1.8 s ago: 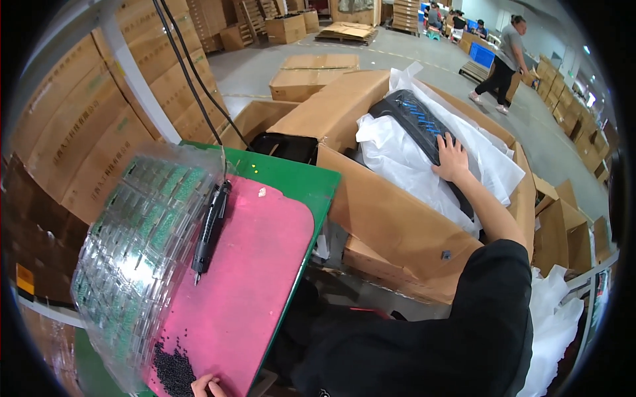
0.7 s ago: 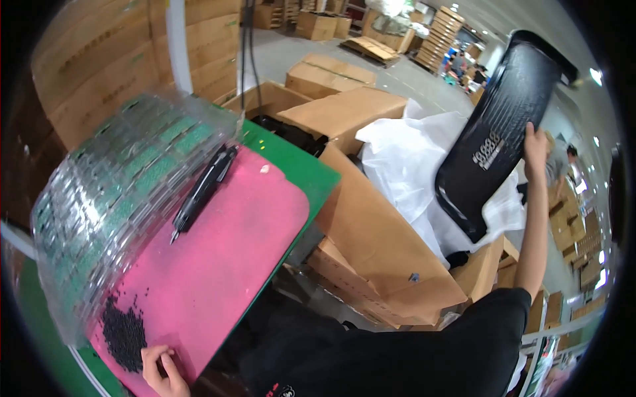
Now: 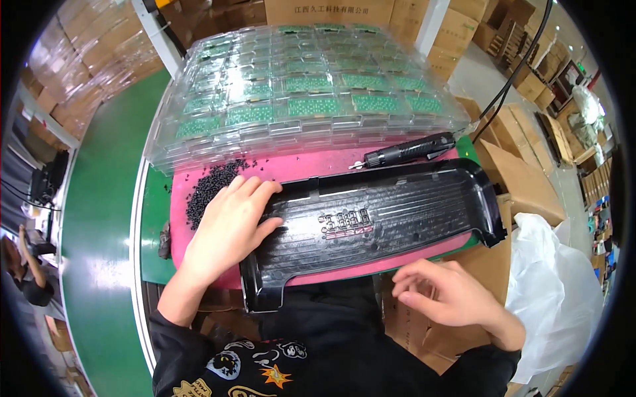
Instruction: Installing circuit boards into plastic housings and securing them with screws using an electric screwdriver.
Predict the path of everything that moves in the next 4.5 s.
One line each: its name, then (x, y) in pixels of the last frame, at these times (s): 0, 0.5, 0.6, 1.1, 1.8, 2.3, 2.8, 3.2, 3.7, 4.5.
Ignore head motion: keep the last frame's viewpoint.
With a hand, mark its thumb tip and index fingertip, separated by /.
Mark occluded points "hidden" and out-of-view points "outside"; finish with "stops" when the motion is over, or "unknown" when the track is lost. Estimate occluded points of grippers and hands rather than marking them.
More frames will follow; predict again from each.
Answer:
black plastic housing: (363, 223) (364, 228) (361, 225) (360, 241) (354, 235) (352, 230) stops
green circuit board: hidden hidden hidden (308, 20) (290, 47) (332, 160) (340, 219) stops
black electric screwdriver: (407, 152) (407, 152) (407, 152) (407, 152) (407, 152) (407, 152) (407, 152) (407, 152) (407, 152) (419, 137)
left hand: (270, 219)/(272, 187) (283, 198)/(282, 178) (281, 200)/(279, 182) (282, 202)/(278, 192) (279, 190)/(272, 163) (302, 194)/(307, 142) (311, 241)/(322, 201) (309, 245)/(319, 207) (312, 246)/(319, 206) (226, 183)/(225, 176)
right hand: (402, 289)/(397, 272) (409, 306)/(420, 277) (441, 271)/(449, 224) (303, 38)/(298, 23) (298, 38)/(297, 37) (370, 176)/(357, 130) (372, 237)/(367, 197) (370, 238)/(363, 200) (373, 238)/(365, 199) (455, 122)/(469, 105)

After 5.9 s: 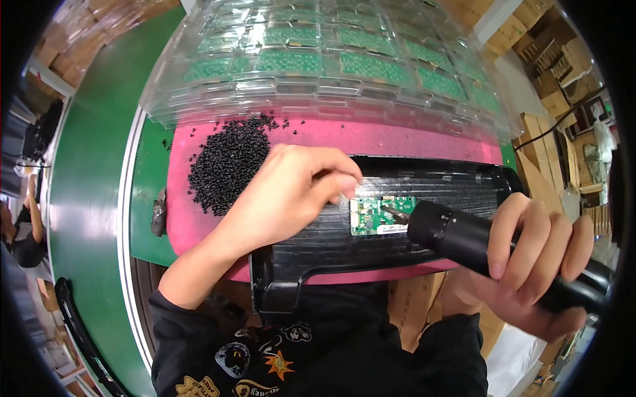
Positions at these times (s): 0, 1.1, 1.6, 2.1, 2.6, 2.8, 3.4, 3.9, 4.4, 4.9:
black electric screwdriver: (502, 253) (508, 176) (498, 223) (477, 204) (466, 159) (464, 166) (468, 170) (467, 220) stops
left hand: (348, 182)/(352, 182) (347, 232)/(347, 220) (362, 221)/(360, 208) (355, 208)/(362, 194) (324, 187)/(345, 167) (333, 186)/(347, 170) (341, 202)/(346, 185) (358, 216)/(368, 195) (345, 174)/(353, 170) (352, 195)/(344, 188)
right hand: (562, 338)/(571, 258) (517, 177)/(483, 154) (580, 270)/(559, 201) (568, 266)/(514, 166) (476, 160)/(422, 131) (454, 167)/(415, 132) (445, 169)/(417, 132) (554, 283)/(529, 194) (491, 248)/(448, 196) (436, 258)/(410, 191)

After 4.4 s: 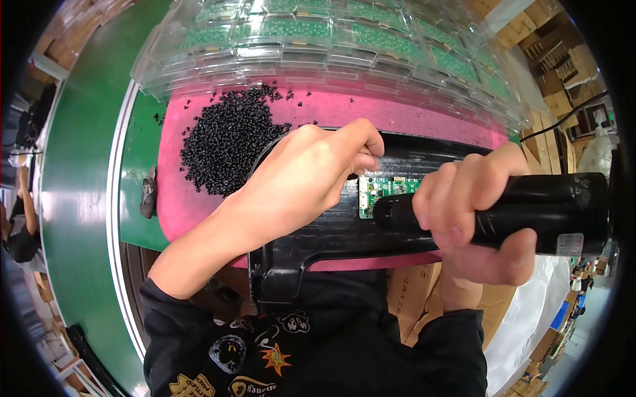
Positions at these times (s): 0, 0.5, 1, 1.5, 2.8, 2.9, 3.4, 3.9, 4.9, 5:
black plastic housing: (386, 200) (386, 200) (386, 200) (386, 200) (417, 207) (411, 189) (75, 63) (59, 279) outside outside
green circuit board: (390, 195) (390, 195) (390, 195) (390, 195) (397, 220) (381, 224) (64, 89) hidden hidden hidden
black electric screwdriver: (492, 211) (488, 208) (507, 233) (529, 215) (479, 130) stops
white foam wrapping sheet: (529, 308) (529, 308) (529, 308) (529, 308) (529, 308) (529, 308) (529, 310) (539, 332) outside outside
left hand: (358, 152)/(366, 148) (364, 176)/(355, 167) (375, 213)/(377, 191) (382, 232)/(363, 140) (324, 182)/(343, 165) (272, 194)/(308, 172) (57, 160)/(61, 149) (57, 145)/(61, 130) (364, 328)/(375, 333) (391, 352)/(405, 349)
right hand: (535, 245)/(480, 183) (488, 254)/(442, 174) (589, 294)/(575, 214) (565, 222)/(530, 179) (597, 229)/(606, 216) (591, 239)/(598, 234) (485, 270)/(495, 258) (555, 326)/(554, 327) outside outside

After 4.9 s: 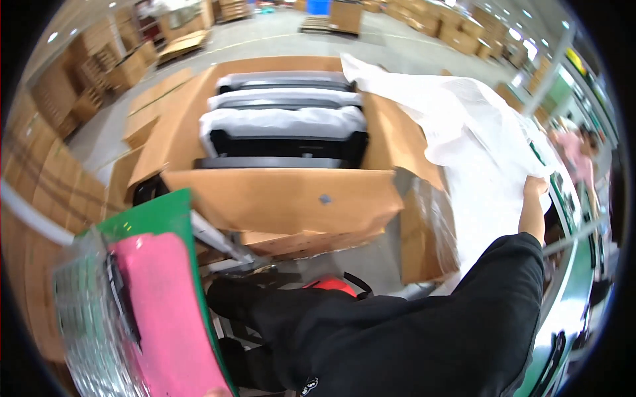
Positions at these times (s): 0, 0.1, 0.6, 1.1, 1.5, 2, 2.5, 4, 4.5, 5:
white foam wrapping sheet: (477, 144) (486, 166) (470, 190) (481, 230) (452, 217) (452, 217) (452, 217) hidden hidden hidden
black plastic housing: (270, 163) (270, 163) (270, 163) (270, 163) (270, 163) hidden hidden (161, 279) (175, 349) (187, 343)
left hand: outside (248, 388)/(241, 381) (286, 276)/(291, 269) (277, 264)/(281, 263) (268, 286)/(268, 284) (270, 283)/(269, 281) (273, 289)/(274, 286) (228, 390)/(198, 372) outside (179, 377)/(172, 380)
right hand: (532, 177)/(532, 178) (548, 212)/(549, 213) (470, 249)/(472, 247) (424, 279)/(422, 278) (458, 225)/(465, 199) (409, 236)/(401, 225) (433, 253)/(431, 258) (182, 363)/(107, 320) (197, 341)/(173, 356) outside

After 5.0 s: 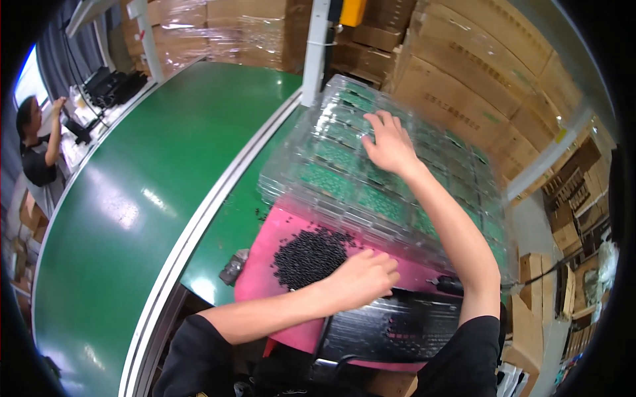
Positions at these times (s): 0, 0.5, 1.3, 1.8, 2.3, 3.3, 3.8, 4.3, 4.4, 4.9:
black electric screwdriver: (452, 286) (452, 286) (452, 286) (452, 286) (452, 286) (452, 286) (488, 273) (480, 299) (481, 306) (480, 335)
black plastic housing: (407, 328) (400, 330) (393, 326) stops
green circuit board: hidden (371, 87) (427, 301) (405, 333) (401, 324) stops
left hand: (384, 295)/(385, 282) (387, 295)/(386, 283) (381, 306)/(411, 282) (369, 339)/(392, 316) (368, 331)/(389, 307) (336, 252)/(344, 239) (326, 246)/(328, 239) (400, 298)/(406, 290) (404, 303)/(409, 295) (396, 305)/(398, 297)
right hand: (367, 137)/(370, 116) (370, 91)/(374, 81) (438, 312)/(452, 278) (421, 347)/(431, 321) (416, 340)/(426, 313) (495, 298)/(506, 282) (499, 264)/(518, 249) (531, 277)/(513, 268) (533, 290)/(515, 276) (530, 361)/(525, 323)

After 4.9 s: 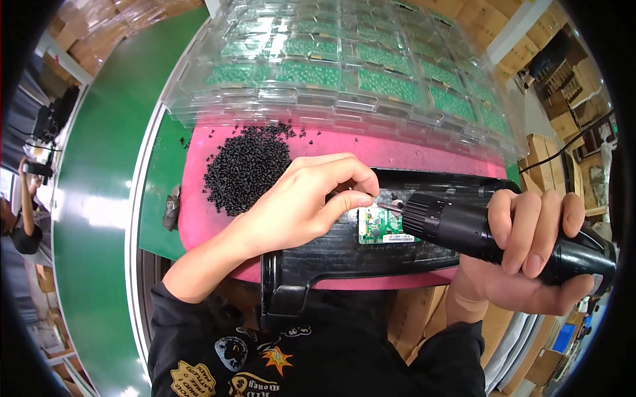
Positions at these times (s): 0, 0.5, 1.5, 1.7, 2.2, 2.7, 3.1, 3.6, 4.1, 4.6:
black electric screwdriver: (502, 238) (493, 244) (492, 255) (483, 250) (511, 208) (509, 196) (502, 194) (493, 192) (496, 182) (467, 221)
left hand: (365, 201)/(364, 189) (365, 211)/(368, 197) (371, 232)/(378, 215) (369, 228)/(376, 215) (357, 213)/(372, 207) (338, 220)/(371, 215) (337, 218)/(369, 214) (344, 218)/(374, 207) (335, 226)/(371, 217) (370, 224)/(384, 211)
right hand: (586, 287)/(570, 211) (560, 324)/(555, 225) (543, 336)/(548, 256) (537, 338)/(543, 253) (563, 229)/(526, 181) (542, 199)/(504, 168) unknown

